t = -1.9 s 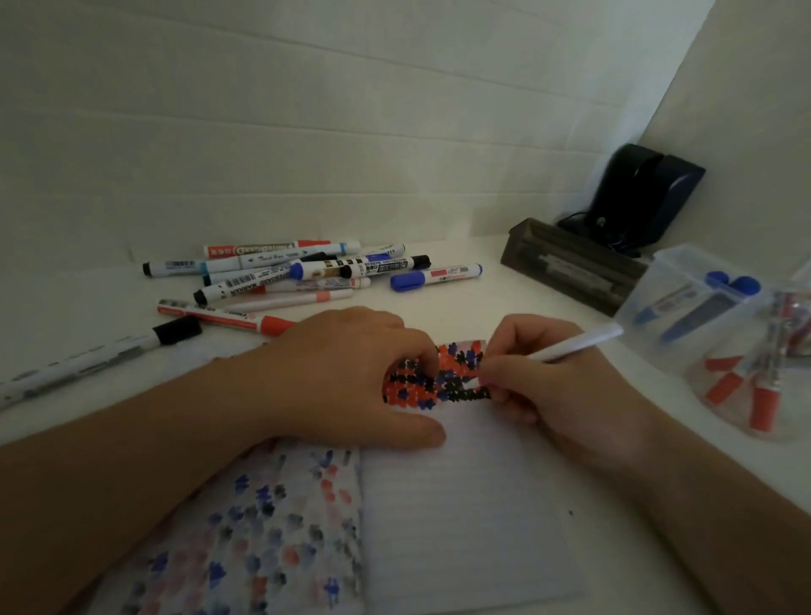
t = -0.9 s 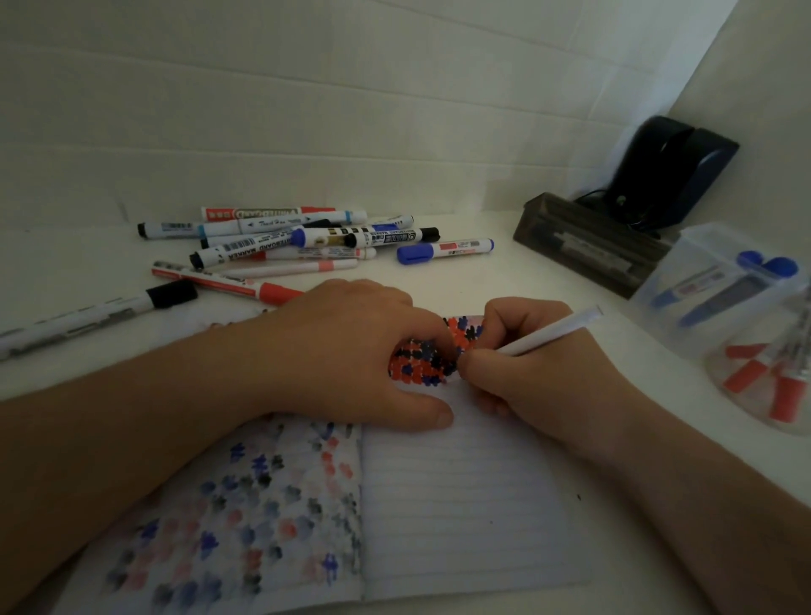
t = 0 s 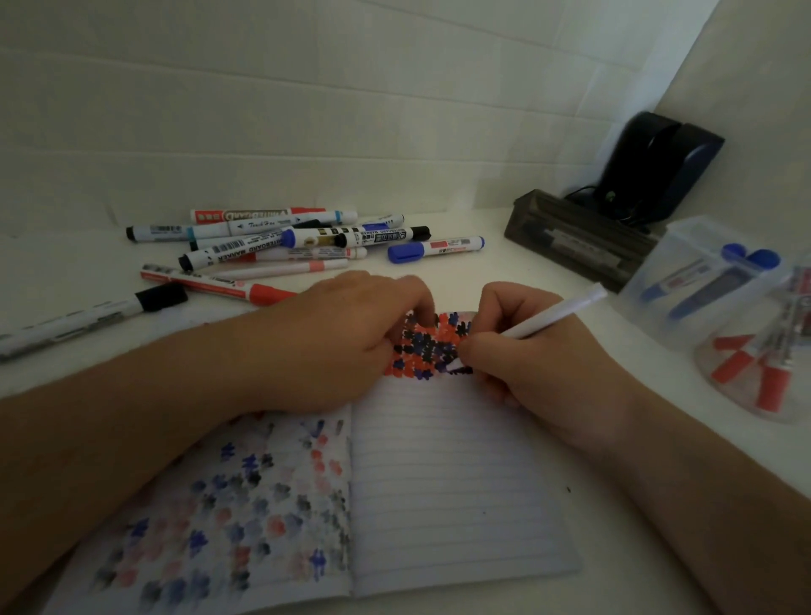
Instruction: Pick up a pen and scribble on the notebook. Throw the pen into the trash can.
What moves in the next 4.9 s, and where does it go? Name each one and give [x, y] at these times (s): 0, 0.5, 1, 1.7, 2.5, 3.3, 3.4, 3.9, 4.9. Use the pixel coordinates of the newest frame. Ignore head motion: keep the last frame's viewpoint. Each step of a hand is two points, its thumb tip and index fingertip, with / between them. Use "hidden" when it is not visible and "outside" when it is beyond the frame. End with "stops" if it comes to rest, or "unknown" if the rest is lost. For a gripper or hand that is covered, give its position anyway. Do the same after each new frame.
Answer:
thin white pen with magenta band: [526, 328] [486, 305] [477, 309] [470, 325] outside outside outside hidden hidden
left hand: [398, 341]/[437, 326] [410, 313]/[428, 307] [408, 310]/[428, 307] [420, 327]/[441, 320] outside outside outside outside [307, 288]/[325, 275]
right hand: [456, 348]/[481, 353] [529, 306]/[476, 300] [513, 312]/[479, 303] [458, 325]/[450, 327] outside outside outside outside [402, 315]/[403, 292]

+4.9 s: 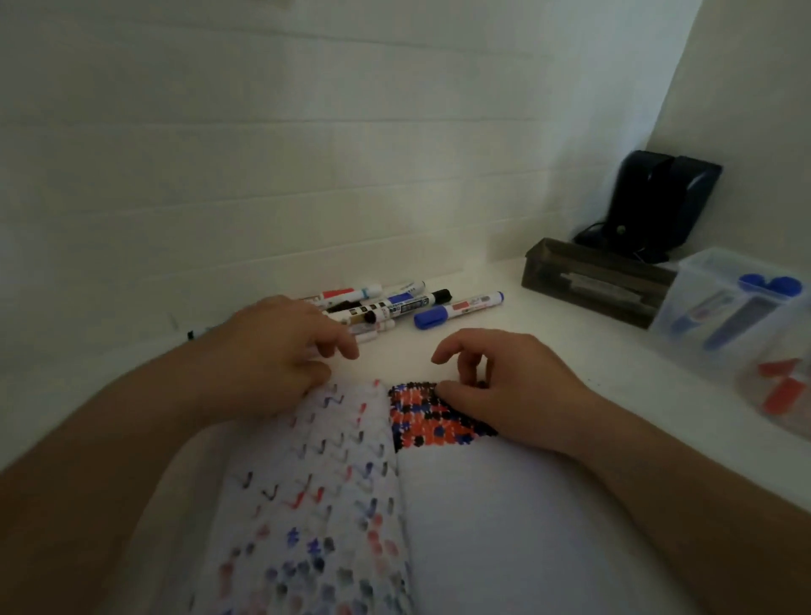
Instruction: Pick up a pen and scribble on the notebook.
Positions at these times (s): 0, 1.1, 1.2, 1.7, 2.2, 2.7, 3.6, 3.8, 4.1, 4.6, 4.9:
red whiteboard marker: hidden [509, 349] [503, 345] [449, 314] [492, 324] [509, 359] [554, 388] stops
left hand: [344, 369]/[359, 354] [475, 384]/[460, 327] [480, 380]/[470, 351] [454, 334]/[439, 316] [457, 343]/[459, 356] [477, 375]/[477, 380] [511, 491]/[486, 401] stops
right hand: [433, 384]/[432, 362] [472, 325]/[478, 344] [470, 320]/[478, 336] [462, 360]/[434, 289] [460, 332]/[467, 294] [460, 347]/[479, 342] [497, 404]/[523, 414] [492, 411]/[517, 419] [499, 406]/[525, 417] stops

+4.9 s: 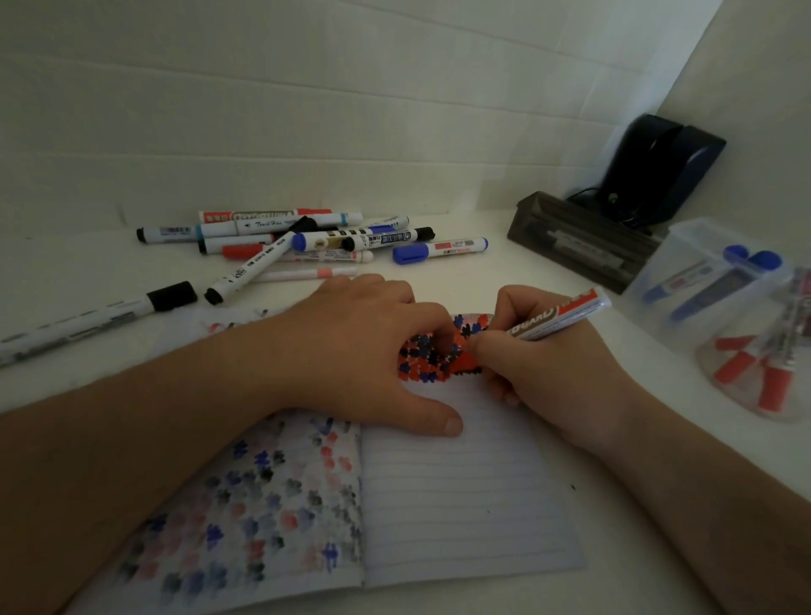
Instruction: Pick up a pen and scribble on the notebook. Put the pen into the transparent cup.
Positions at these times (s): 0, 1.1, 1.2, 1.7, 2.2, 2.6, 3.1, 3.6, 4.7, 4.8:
red whiteboard marker: [532, 328] [503, 305] [499, 299] [478, 331] [553, 334] outside outside outside stops
white marker with blue cap: [440, 249] [440, 249] [440, 249] [440, 249] [440, 249] [440, 249] [440, 249] [440, 256] [466, 316] [531, 300]
left hand: [473, 421]/[462, 338] [440, 313]/[470, 273] [451, 304]/[459, 290] [471, 329]/[446, 336] [508, 371]/[548, 299] [490, 394]/[547, 331] [456, 355]/[487, 334] [379, 301]/[426, 288] [446, 325]/[425, 315] [426, 292]/[433, 294]
right hand: [470, 342]/[497, 354] [505, 297]/[475, 293] [522, 289]/[472, 286] [473, 319]/[471, 321] [532, 335]/[548, 327] outside [778, 260]/outside [422, 262]/[419, 247] [439, 329]/[440, 285] [481, 309]/[505, 294]

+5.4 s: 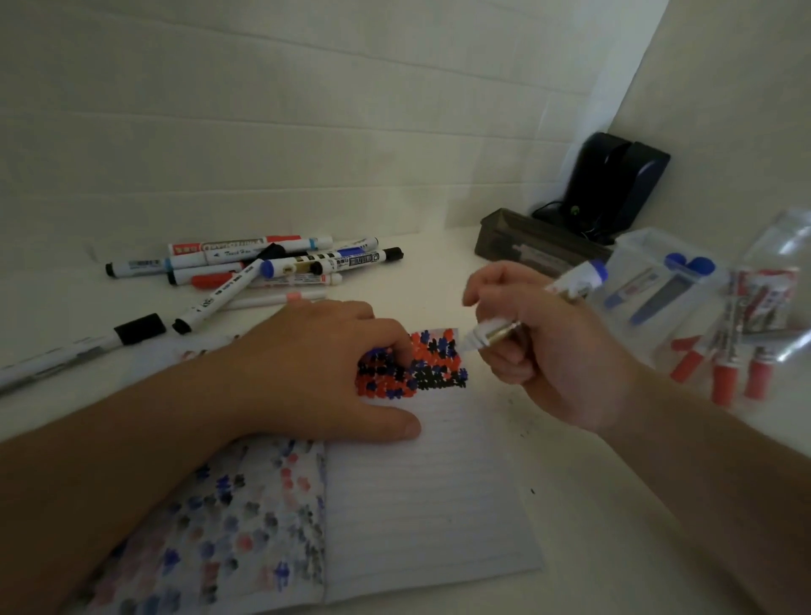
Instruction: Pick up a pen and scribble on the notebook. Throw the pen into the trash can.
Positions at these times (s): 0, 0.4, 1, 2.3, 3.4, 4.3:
white marker with blue cap: [539, 306] [504, 351] [499, 352] [516, 328] [614, 447] outside
left hand: [429, 426]/[421, 359] [435, 432]/[420, 357] [438, 431]/[423, 358] [394, 341]/[423, 304] [531, 423]/[521, 420] outside
right hand: [475, 294]/[482, 312] [445, 361]/[468, 370] [445, 367]/[472, 373] [465, 337]/[478, 332] [618, 457]/[639, 452] outside

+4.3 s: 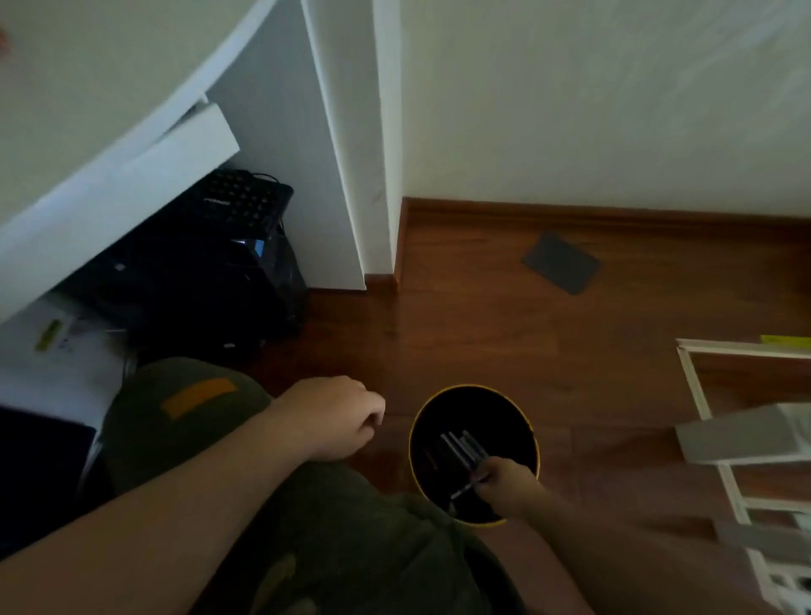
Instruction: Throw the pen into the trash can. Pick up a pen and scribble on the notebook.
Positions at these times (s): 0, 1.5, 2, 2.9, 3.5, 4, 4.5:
left hand: [376, 423]/[381, 420] outside outside outside unknown
right hand: [477, 482]/[477, 474] outside outside outside outside unknown

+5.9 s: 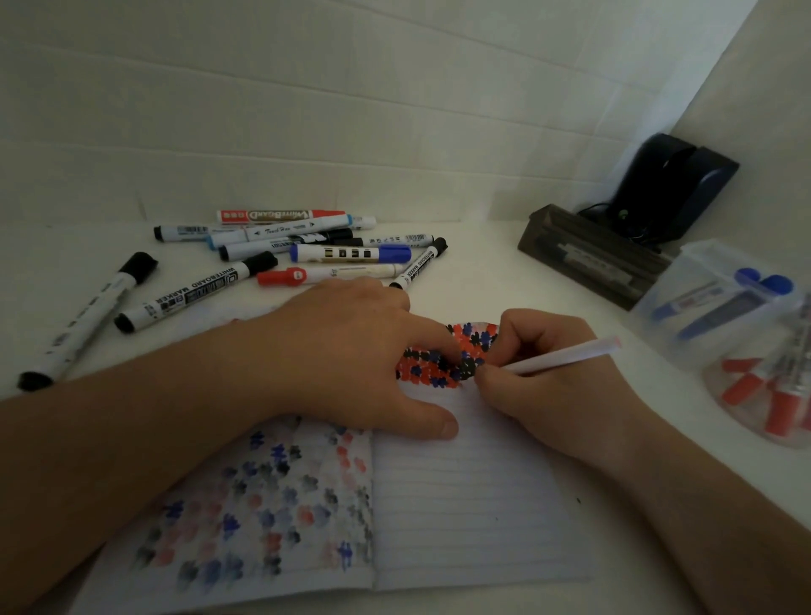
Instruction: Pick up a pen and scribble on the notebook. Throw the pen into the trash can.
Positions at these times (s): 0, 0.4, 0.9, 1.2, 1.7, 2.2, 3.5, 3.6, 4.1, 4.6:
thin white pen with light pink band: [542, 361] [544, 358] [547, 359] [554, 338] [533, 333] [505, 342] [560, 433] outside outside outside
left hand: [475, 421]/[483, 336] [477, 420]/[483, 337] [475, 415]/[480, 326] [436, 325]/[451, 308] [447, 338]/[449, 325] [443, 337]/[447, 328] [511, 424]/[496, 420] [639, 581]/[633, 604] outside outside
right hand: [475, 369]/[497, 381] [478, 364]/[499, 378] [479, 366]/[501, 379] [486, 331]/[499, 332] [536, 327]/[487, 320] [503, 337]/[489, 339] [554, 435]/[557, 438] [707, 612]/[703, 601] outside outside

